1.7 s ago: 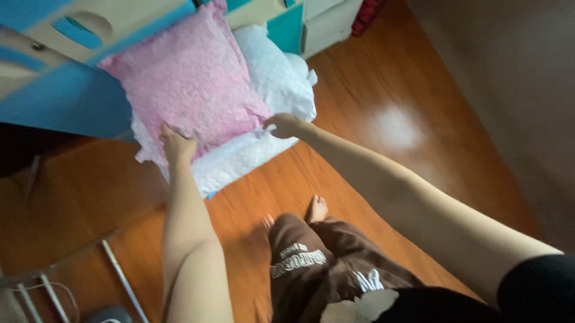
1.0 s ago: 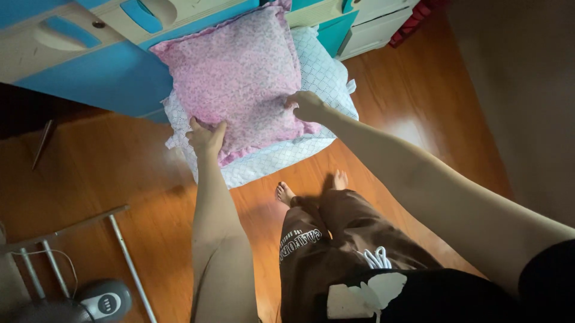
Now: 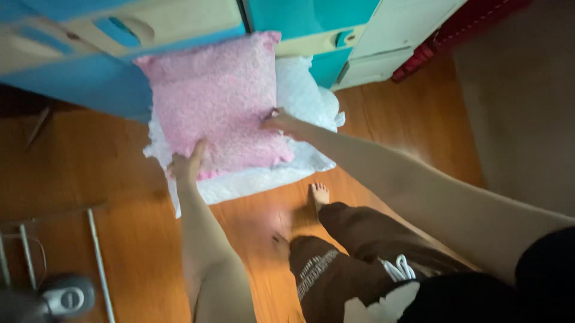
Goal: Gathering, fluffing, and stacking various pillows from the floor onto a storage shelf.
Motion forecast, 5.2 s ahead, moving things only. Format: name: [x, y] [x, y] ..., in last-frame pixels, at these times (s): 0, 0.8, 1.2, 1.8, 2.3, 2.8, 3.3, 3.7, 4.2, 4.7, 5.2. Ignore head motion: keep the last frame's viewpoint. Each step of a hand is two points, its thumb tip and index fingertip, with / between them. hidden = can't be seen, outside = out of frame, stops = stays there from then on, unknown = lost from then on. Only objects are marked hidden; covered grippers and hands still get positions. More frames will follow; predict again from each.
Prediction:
small pink floral pillow: [216, 103] [131, 200] hidden hidden hidden hidden hidden hidden hidden hidden hidden
left hand: [202, 142]/[170, 157] [118, 135]/[79, 114] outside unknown
right hand: [260, 126]/[266, 112] [223, 132]/[260, 87] [28, 51]/outside unknown

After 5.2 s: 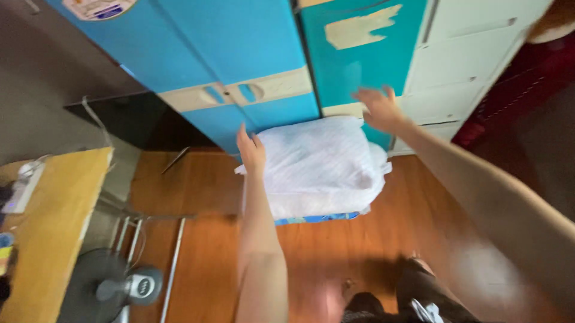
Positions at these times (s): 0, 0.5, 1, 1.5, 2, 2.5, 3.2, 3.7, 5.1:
short white diamond-patterned pillow: [310, 157] [310, 157] [310, 157] [302, 144] [308, 147] [262, 122] outside hidden outside
left hand: [253, 133]/[241, 122] [261, 175]/[246, 169] [270, 173]/[256, 190] [275, 166]/[266, 189] [264, 159]/[268, 158] [200, 147]/[206, 136] outside outside outside
right hand: [366, 112]/[352, 93] [342, 159]/[343, 142] [334, 163]/[349, 170] [334, 160]/[339, 167] [338, 163]/[341, 162] [318, 142]/[322, 139] [203, 82]/[212, 75] outside outside

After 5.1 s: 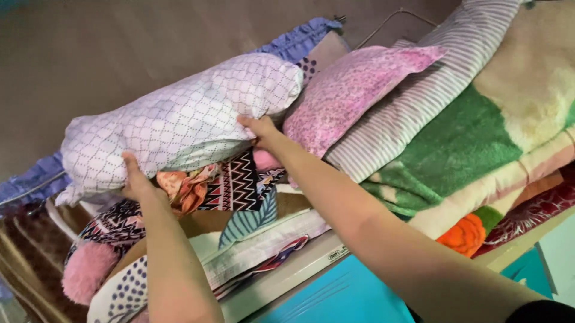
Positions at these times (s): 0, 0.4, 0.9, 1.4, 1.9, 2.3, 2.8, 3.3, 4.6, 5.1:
short white diamond-patterned pillow: [184, 126] [183, 132] outside stops
left hand: [126, 151]/[122, 164] [140, 169]/[130, 194] [185, 200]/[148, 191] [203, 269]/[170, 263] outside outside outside outside outside unknown
right hand: [237, 117]/[240, 118] [237, 126]/[244, 129] [238, 165]/[246, 149] [274, 221]/[268, 205] outside outside outside outside outside unknown

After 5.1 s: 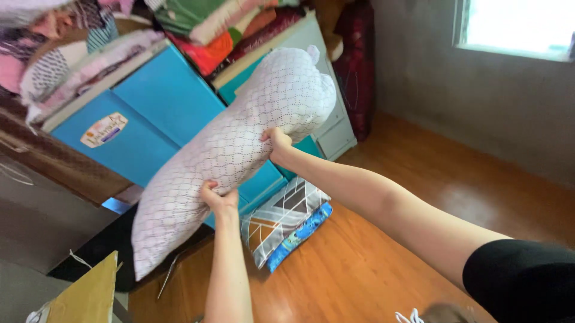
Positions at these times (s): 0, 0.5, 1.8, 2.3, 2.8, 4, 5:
large white diamond-patterned pillow: [232, 151] [281, 88] outside outside outside outside outside
left hand: [214, 183]/[213, 170] [242, 153]/[231, 136] outside outside outside outside outside/[119, 17]
right hand: [264, 137]/[268, 134] [312, 78]/[310, 69] outside outside outside outside outside

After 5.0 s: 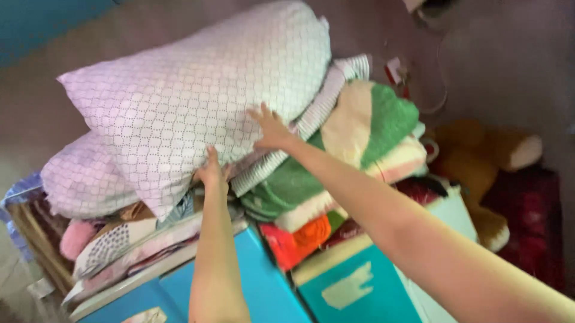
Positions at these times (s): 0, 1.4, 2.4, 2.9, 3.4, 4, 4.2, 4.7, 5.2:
large white diamond-patterned pillow: [202, 99] [227, 100] [232, 100] [227, 105] [201, 122] stops
left hand: [210, 142]/[201, 159] [211, 150]/[191, 128] [211, 145]/[198, 121] [216, 149]/[202, 126] [217, 173]/[202, 157] [267, 284]/[258, 264] outside/[282, 318] outside outside
right hand: [256, 143]/[248, 105] [224, 113]/[208, 111] [229, 119]/[210, 111] [236, 131]/[217, 122] [243, 157]/[232, 145] [310, 257]/[293, 250] [362, 299]/[344, 296] outside outside

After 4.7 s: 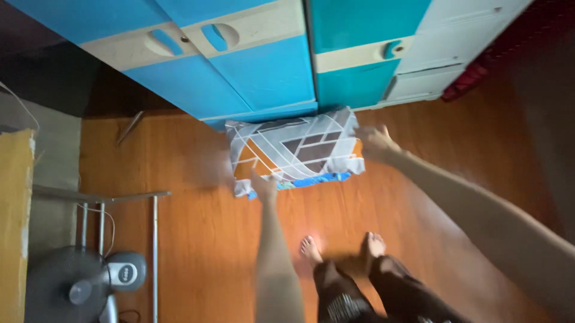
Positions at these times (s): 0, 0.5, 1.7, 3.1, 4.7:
gray and orange geometric pillow: [295, 151] [295, 151] [310, 158] hidden hidden
left hand: [272, 173]/[250, 166] [288, 146]/[289, 154] [289, 160]/[288, 161] unknown
right hand: [364, 149]/[351, 135] [328, 153]/[318, 138] [343, 162]/[352, 140] outside outside

